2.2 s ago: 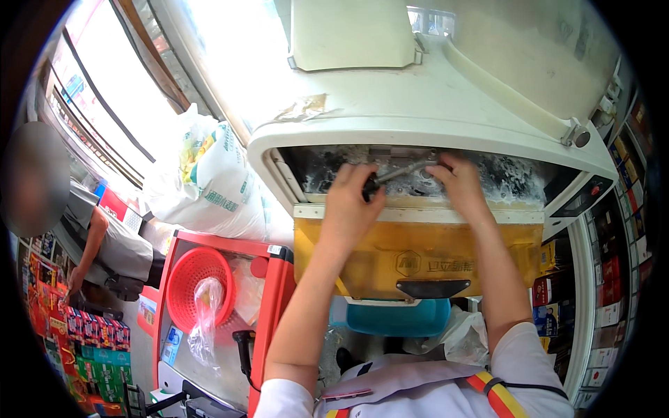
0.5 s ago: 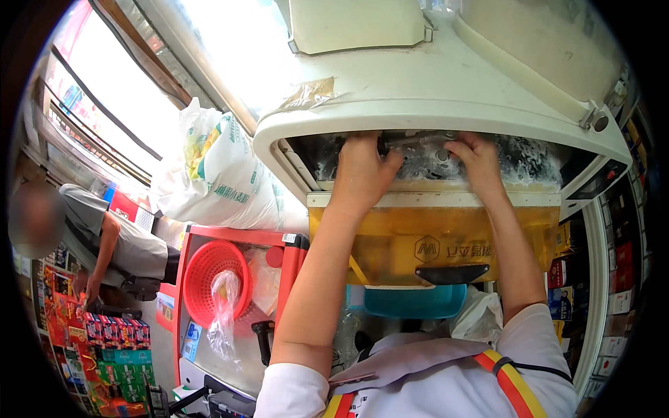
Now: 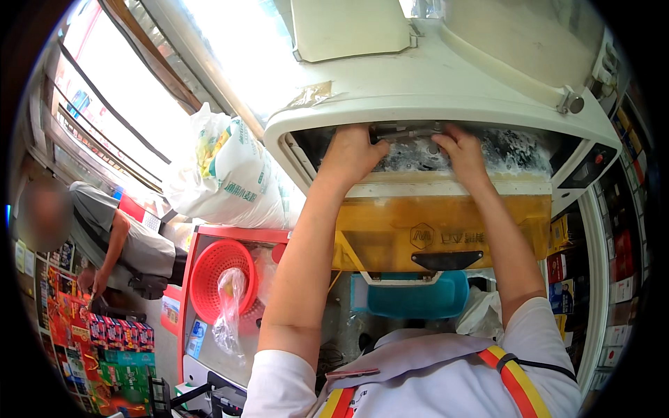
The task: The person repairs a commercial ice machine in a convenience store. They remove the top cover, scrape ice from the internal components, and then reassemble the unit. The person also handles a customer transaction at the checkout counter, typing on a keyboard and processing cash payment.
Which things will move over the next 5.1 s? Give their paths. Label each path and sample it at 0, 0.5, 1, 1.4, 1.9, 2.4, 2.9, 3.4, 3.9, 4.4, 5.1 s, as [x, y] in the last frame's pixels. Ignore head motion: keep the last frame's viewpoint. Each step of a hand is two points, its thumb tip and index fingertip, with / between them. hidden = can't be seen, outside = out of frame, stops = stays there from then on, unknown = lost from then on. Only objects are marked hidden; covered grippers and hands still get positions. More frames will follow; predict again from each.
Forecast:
metal ratchet wrench with black handle: [403, 134] [403, 139] [374, 145] [375, 145] [381, 144] [401, 146] [372, 141] [401, 129] [398, 133] [399, 126] [401, 140]
left hand: [386, 144]/[376, 122] [389, 152]/[377, 137] [381, 144]/[369, 125] [384, 144]/[374, 125] [383, 150]/[374, 128] [390, 156]/[381, 138] [383, 149]/[371, 128] [366, 114]/[360, 109] [351, 110]/[352, 109] [349, 105]/[354, 110] [364, 123]/[358, 119]

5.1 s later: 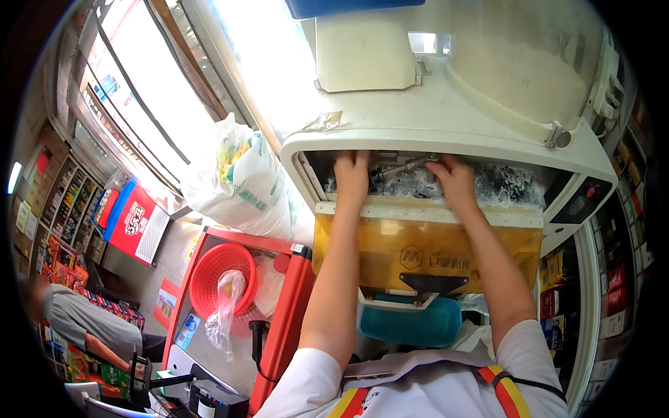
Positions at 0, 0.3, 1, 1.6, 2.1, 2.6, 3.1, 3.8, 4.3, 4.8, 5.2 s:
left hand: [365, 151]/[361, 147] [387, 185]/[382, 172] [383, 171]/[378, 149] [387, 186]/[379, 172] [391, 183]/[381, 170] [390, 182]/[379, 167] [385, 171]/[377, 153] [384, 172]/[380, 152] [382, 168]/[374, 144] unknown
right hand: [429, 163]/[433, 163] [428, 165]/[430, 162] [434, 162]/[431, 161] [433, 164]/[430, 162] [455, 148]/[449, 149] [435, 163]/[432, 167] [435, 167]/[437, 173] [434, 162]/[445, 150] [498, 137]/[479, 145] [504, 132]/[484, 133] [502, 128]/[484, 126]

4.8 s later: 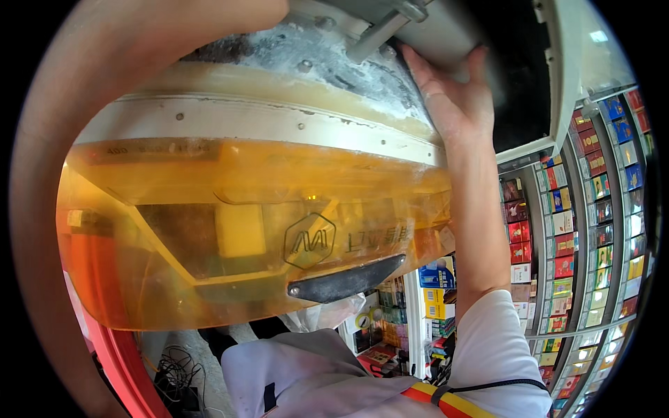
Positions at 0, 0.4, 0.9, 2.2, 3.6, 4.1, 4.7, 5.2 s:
metal ratchet wrench with black handle: outside outside outside [317, 18] [288, 6] [280, 1] [299, 3] outside
right hand: [483, 50]/[440, 35] [492, 45]/[444, 27] [468, 71]/[424, 70] [379, 49]/[364, 38] [353, 38]/[348, 41] [362, 32]/[346, 45] [370, 27]/[356, 34] [364, 25]/[346, 36]

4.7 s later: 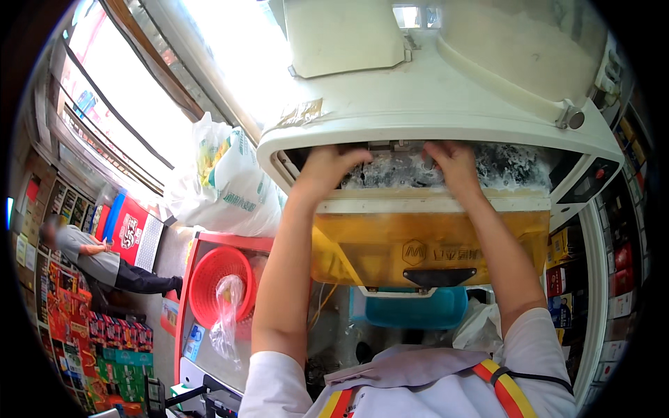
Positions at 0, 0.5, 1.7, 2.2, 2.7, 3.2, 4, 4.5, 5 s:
left hand: [365, 161]/[350, 135] [359, 151]/[351, 145] [365, 151]/[354, 131] [366, 140]/[359, 132] [361, 141]/[352, 127] [362, 142]/[350, 125] [367, 152]/[356, 123] [353, 123]/[349, 124] [346, 129]/[340, 122]

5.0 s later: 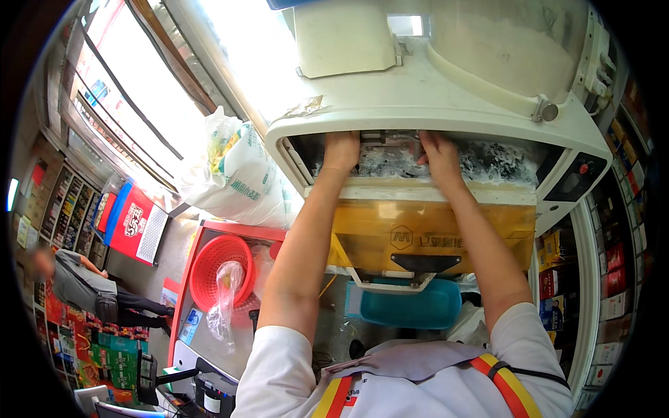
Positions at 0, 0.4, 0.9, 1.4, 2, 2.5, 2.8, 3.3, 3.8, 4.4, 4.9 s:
amber transparent hinged cover: [416, 236] [416, 236] [416, 236] [416, 236] [443, 204] [453, 157] [485, 170] stops
left hand: [354, 123]/[349, 117] [354, 122]/[353, 118] [349, 129]/[348, 124] [356, 136]/[347, 137] [266, 277]/[272, 273] [293, 275]/[297, 260] [314, 204]/[316, 192] [394, 93]/[397, 80] [388, 97]/[392, 93] [383, 101]/[386, 98] [371, 100]/[375, 98]
right hand: [421, 130]/[416, 138] [425, 129]/[420, 138] [429, 128]/[420, 141] [414, 295]/[407, 291] [464, 217]/[456, 223] [478, 161]/[462, 174] [626, 143]/[616, 139] [590, 109]/[604, 114] [601, 106]/[612, 109] stops

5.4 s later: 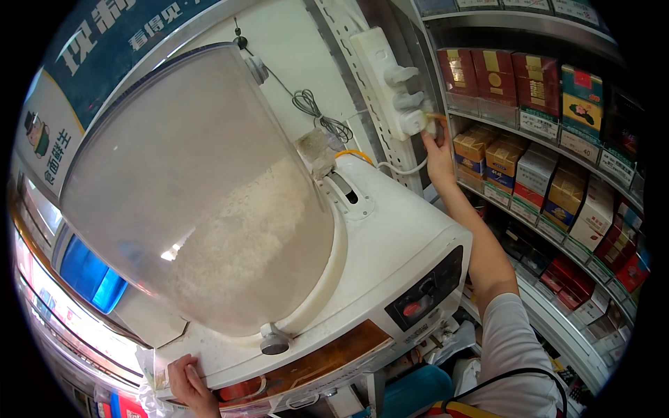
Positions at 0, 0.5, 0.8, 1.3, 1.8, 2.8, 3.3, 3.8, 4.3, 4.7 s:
teal plastic tub: [416, 392] [416, 392] [416, 392] [416, 392] [416, 392] [416, 392] [416, 392] [416, 392] [398, 398] [405, 392]
left hand: [183, 367]/[188, 361] [186, 368]/[191, 362] [188, 364]/[192, 359] [188, 365]/[190, 357] [185, 362]/[188, 352] outside unknown
right hand: [424, 132]/[437, 118] [424, 137]/[436, 118] [425, 157]/[440, 130] [313, 150]/[309, 140] [332, 149]/[326, 147] outside unknown

